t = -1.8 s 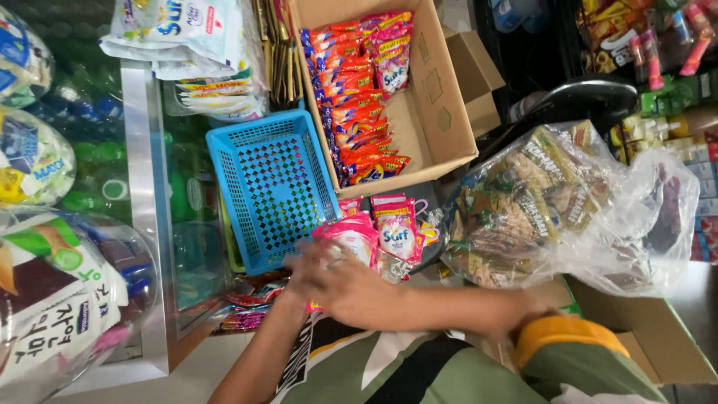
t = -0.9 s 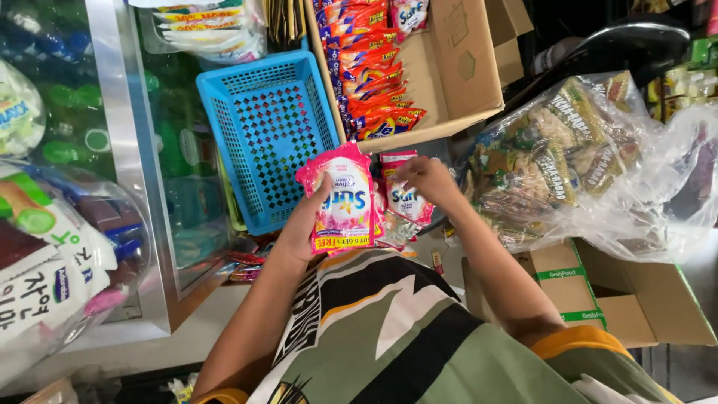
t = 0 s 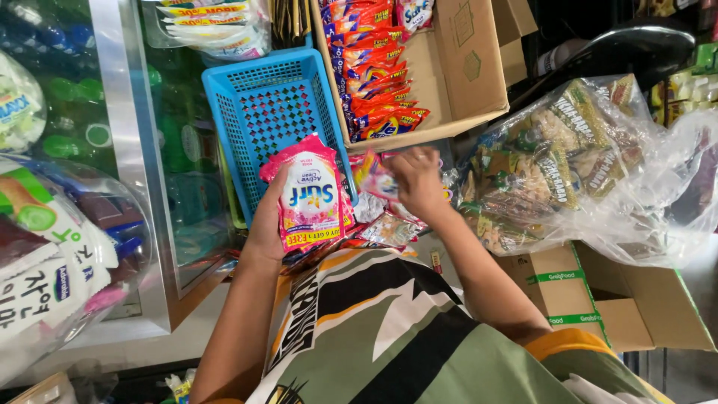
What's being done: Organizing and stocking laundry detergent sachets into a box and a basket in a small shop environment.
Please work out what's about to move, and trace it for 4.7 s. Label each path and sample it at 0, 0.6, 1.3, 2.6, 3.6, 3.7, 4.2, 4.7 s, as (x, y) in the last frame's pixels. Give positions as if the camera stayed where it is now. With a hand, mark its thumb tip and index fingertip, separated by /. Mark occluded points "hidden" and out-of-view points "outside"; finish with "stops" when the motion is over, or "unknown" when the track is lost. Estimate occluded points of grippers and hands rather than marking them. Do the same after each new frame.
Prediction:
stack of pink Surf sachets: (309, 196) (347, 209) (359, 205) (357, 231) (461, 72) (478, 44) (442, 18) (444, 18)
left hand: (283, 168)/(313, 163) (317, 186)/(346, 182) (346, 184)/(362, 185) (318, 189)/(371, 202) (467, 84)/(450, 31) (492, 62)/outside (429, 20)/outside (436, 19)/outside
right hand: (392, 173)/(389, 168) (374, 173)/(381, 157) (413, 183)/(417, 183) (357, 203)/(365, 153) (468, 107)/(443, 88) (473, 84)/(451, 70) (436, 39)/(431, 30) (438, 42)/(427, 28)

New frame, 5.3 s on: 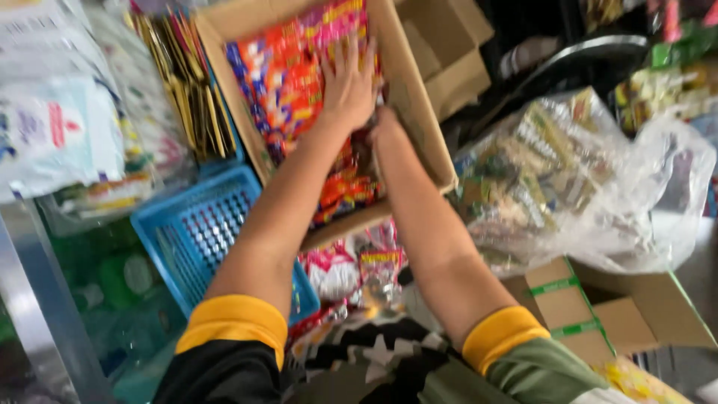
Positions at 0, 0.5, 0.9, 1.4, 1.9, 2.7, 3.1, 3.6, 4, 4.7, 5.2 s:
stack of pink Surf sachets: (361, 79) (352, 98) (358, 96) stops
stack of pink Surf sachets: hidden hidden (363, 261) (342, 264) (296, 322) (309, 362) (274, 313) (278, 302) (286, 300) (254, 304) (264, 305)
left hand: (379, 81)/(368, 40) (349, 154)/(338, 128) (321, 331)/(308, 281) (331, 320)/(318, 259) (293, 309)/(300, 287) (233, 310)/(288, 292) (280, 320)/(276, 294) (246, 296)/(271, 283) (232, 302)/(276, 276) (256, 308)/(253, 283) (244, 298)/(258, 285)
right hand: (377, 91)/(359, 84) (372, 97)/(352, 98) (381, 262)/(381, 250) (373, 268)/(372, 267) (372, 254)/(381, 241) (272, 366)/(255, 316) (367, 257)/(388, 255) (360, 264)/(372, 256) (303, 360)/(287, 346) (377, 252)/(395, 248) (384, 296)/(372, 290)

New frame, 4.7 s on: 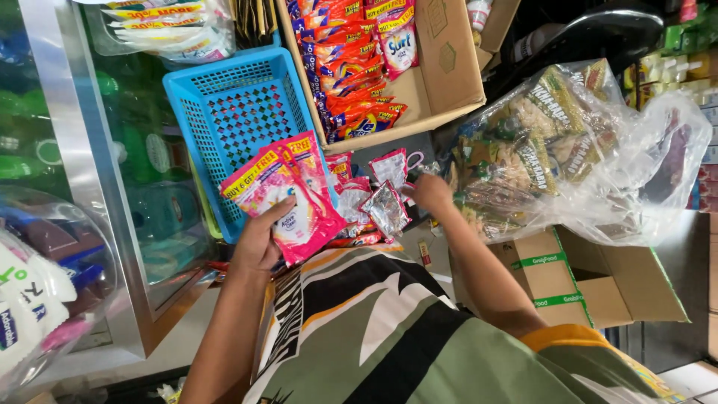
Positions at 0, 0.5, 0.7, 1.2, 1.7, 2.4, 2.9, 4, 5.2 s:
stack of pink Surf sachets: (288, 202) (297, 205) (309, 205) (341, 210) (404, 85) (393, 62) (395, 78) (398, 73) (402, 58)
left hand: (293, 202)/(289, 183) (282, 191)/(294, 184) (294, 187)/(310, 182) (337, 203)/(340, 184) (421, 92)/(410, 71) (387, 28)/(396, 15) (391, 30)/(404, 24) (392, 27)/(388, 15) (394, 22)/(389, 6)
right hand: (401, 189)/(418, 189) (426, 192)/(417, 181) (431, 204)/(428, 199) (374, 198)/(356, 197) (399, 133)/(403, 79) (406, 69)/(409, 67) (391, 99)/(386, 94) (415, 77)/(405, 61) (409, 57)/(392, 55)

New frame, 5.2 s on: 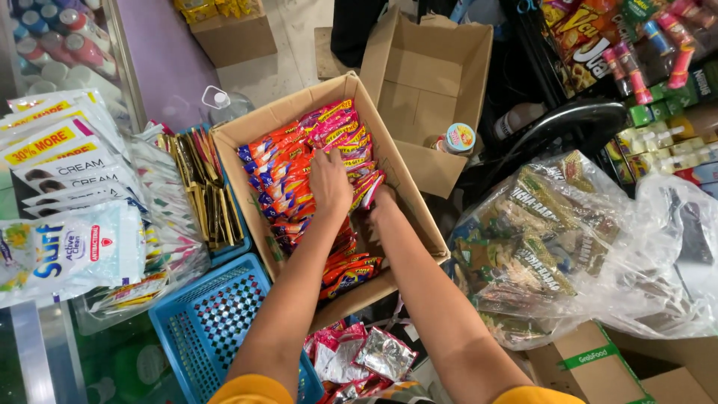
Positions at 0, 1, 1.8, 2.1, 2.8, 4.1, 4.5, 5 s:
stack of pink Surf sachets: (365, 187) (361, 179) (355, 169) (366, 184) (359, 168) (356, 187) (354, 183) (350, 182)
left hand: (346, 170)/(339, 158) (350, 182)/(349, 181) (368, 163)/(357, 170) (355, 163)/(356, 161) (345, 162)/(341, 159) (342, 181)/(348, 151) (334, 175)/(329, 168) (337, 187)/(335, 187)
right hand: (372, 180)/(357, 181) (374, 174)/(358, 167) (378, 170)/(361, 160) (380, 163)/(358, 154) (370, 166)/(351, 160) (372, 163)/(345, 162) (370, 173)/(353, 170) (363, 172)/(365, 187)

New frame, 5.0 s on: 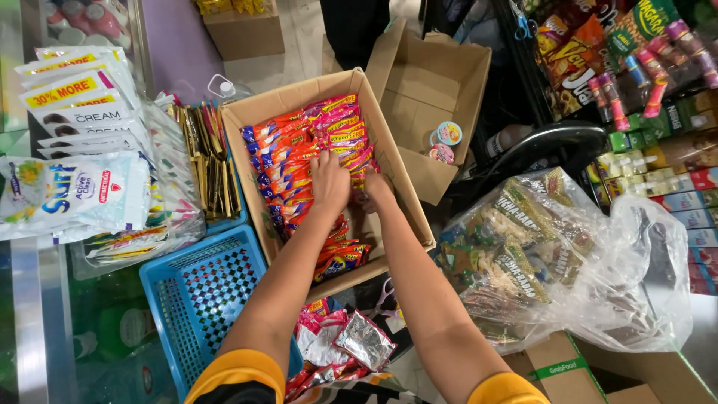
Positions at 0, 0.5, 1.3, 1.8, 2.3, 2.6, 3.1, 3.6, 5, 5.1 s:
left hand: (342, 176)/(340, 176) (350, 170)/(347, 173) (359, 138)/(349, 137) (329, 133)/(327, 129) (339, 113)/(334, 99) (329, 115)/(329, 117) (333, 125)/(330, 122) (317, 109)/(313, 101) (251, 381)/(249, 372) (251, 380)/(249, 371)
right hand: (367, 166)/(367, 182) (373, 176)/(360, 184) (368, 189)/(362, 183) (400, 229)/(399, 225) (397, 228)/(394, 222) (397, 227)/(393, 223) (396, 228)/(394, 225) (394, 224)/(393, 224) (310, 314)/(303, 296) (312, 310)/(305, 298)

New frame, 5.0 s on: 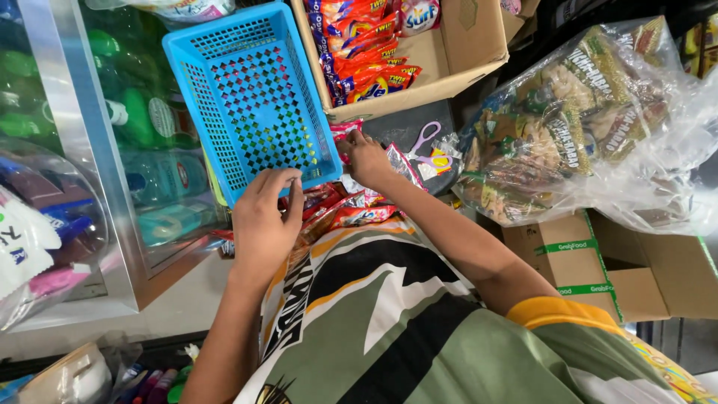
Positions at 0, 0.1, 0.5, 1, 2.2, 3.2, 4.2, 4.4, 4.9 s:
stack of pink Surf sachets: (350, 151) (350, 158) (353, 156) (375, 152) (285, 194) (297, 196) (282, 189) stops
left hand: (297, 184)/(296, 175) (297, 185)/(296, 175) (306, 180)/(304, 171) (306, 169)/(342, 160) (226, 162)/(315, 149) (243, 162)/(326, 150) (271, 173)/(276, 133) (252, 169)/(271, 133) (251, 168)/(272, 134)
right hand: (345, 167)/(340, 147) (347, 163)/(341, 150) (349, 153)/(342, 145) (370, 184)/(370, 171) (372, 186)/(383, 180) (349, 163)/(328, 145) (382, 153)/(376, 144) (392, 159)/(398, 140) (312, 184)/(329, 170)

